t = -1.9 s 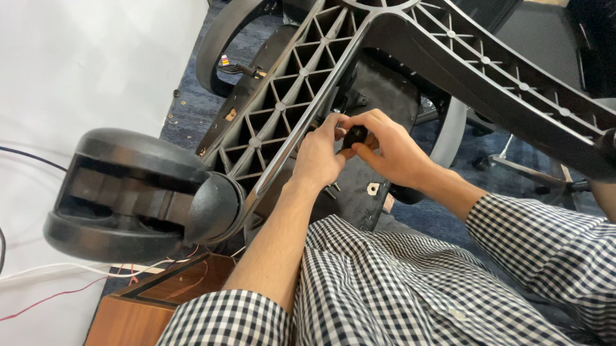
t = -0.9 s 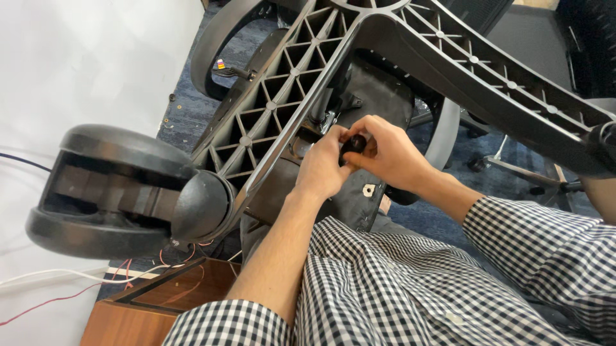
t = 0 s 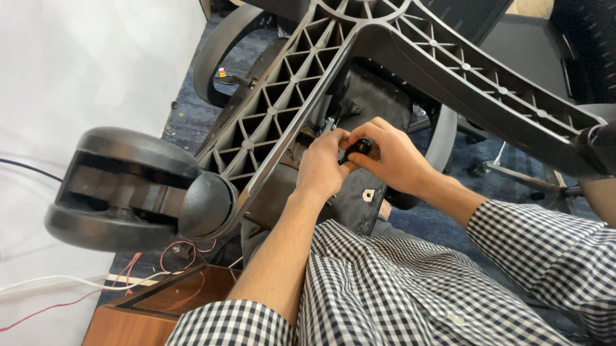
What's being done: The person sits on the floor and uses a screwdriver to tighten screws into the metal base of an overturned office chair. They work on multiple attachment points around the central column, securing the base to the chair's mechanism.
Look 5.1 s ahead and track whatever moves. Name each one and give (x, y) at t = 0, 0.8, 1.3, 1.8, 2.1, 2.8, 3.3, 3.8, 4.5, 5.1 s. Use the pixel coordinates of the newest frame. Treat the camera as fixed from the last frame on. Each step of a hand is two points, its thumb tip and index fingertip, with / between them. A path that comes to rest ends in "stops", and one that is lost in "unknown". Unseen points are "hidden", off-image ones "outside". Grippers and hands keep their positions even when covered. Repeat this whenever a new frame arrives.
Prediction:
right hand: (353, 160)/(352, 142) (347, 159)/(351, 136) (346, 161)/(346, 134) (353, 152)/(353, 129) (347, 158)/(357, 138) (351, 157)/(343, 138) (349, 159)/(350, 134) (347, 157)/(355, 137) (350, 154)/(349, 131) (347, 156)/(354, 138)

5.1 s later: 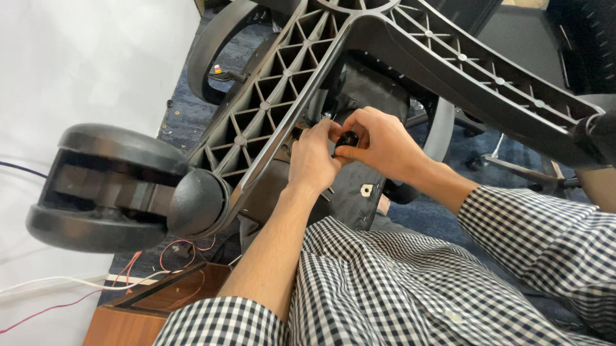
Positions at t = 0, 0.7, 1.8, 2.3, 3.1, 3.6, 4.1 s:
black-handled screwdriver: (346, 140) (348, 142) (351, 148) (344, 143) (338, 122) (340, 122) (345, 123)
left hand: (349, 157)/(338, 127) (347, 161)/(338, 130) (356, 168)/(342, 139) (344, 158)/(333, 137) (343, 142)/(326, 120) (346, 144)/(330, 121) (348, 144)/(337, 119)
right hand: (343, 153)/(349, 134) (344, 154)/(349, 132) (341, 161)/(343, 143) (341, 158)/(338, 132) (336, 134)/(351, 118) (336, 136)/(349, 119) (341, 136)/(347, 121)

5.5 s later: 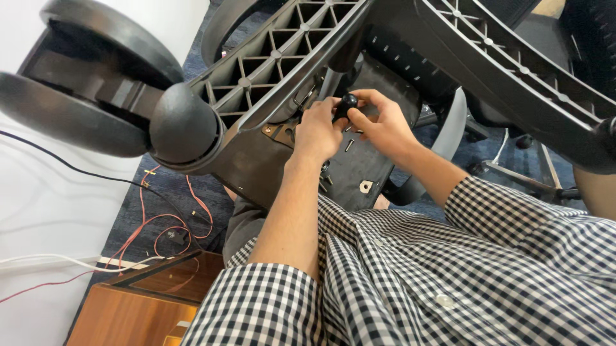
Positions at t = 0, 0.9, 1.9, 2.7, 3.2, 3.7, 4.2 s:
black-handled screwdriver: (345, 105) (353, 109) (351, 105) (353, 112) (356, 116) (358, 120) (361, 122)
left hand: (345, 121)/(339, 101) (355, 129)/(346, 104) (350, 124)/(341, 99) (360, 131)/(346, 108) (360, 137)/(353, 114) stops
right hand: (348, 114)/(349, 97) (348, 117)/(357, 106) (350, 117)/(348, 98) (355, 116)/(351, 96) (353, 125)/(361, 111) (360, 129)/(354, 113) (363, 132)/(358, 115)

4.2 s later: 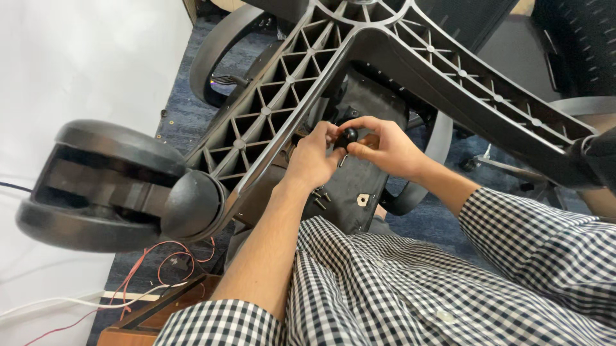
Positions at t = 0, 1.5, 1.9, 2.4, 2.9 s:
black-handled screwdriver: (346, 137) (339, 156) (338, 143) (338, 147) (342, 138)
left hand: (346, 152)/(337, 132) (316, 145)/(327, 126) (328, 160)/(333, 132) (313, 159)/(335, 132) (338, 162)/(340, 130)
right hand: (349, 149)/(342, 131) (339, 144)/(360, 140) (341, 151)/(343, 129) (340, 156)/(346, 136) (342, 152)/(355, 127)

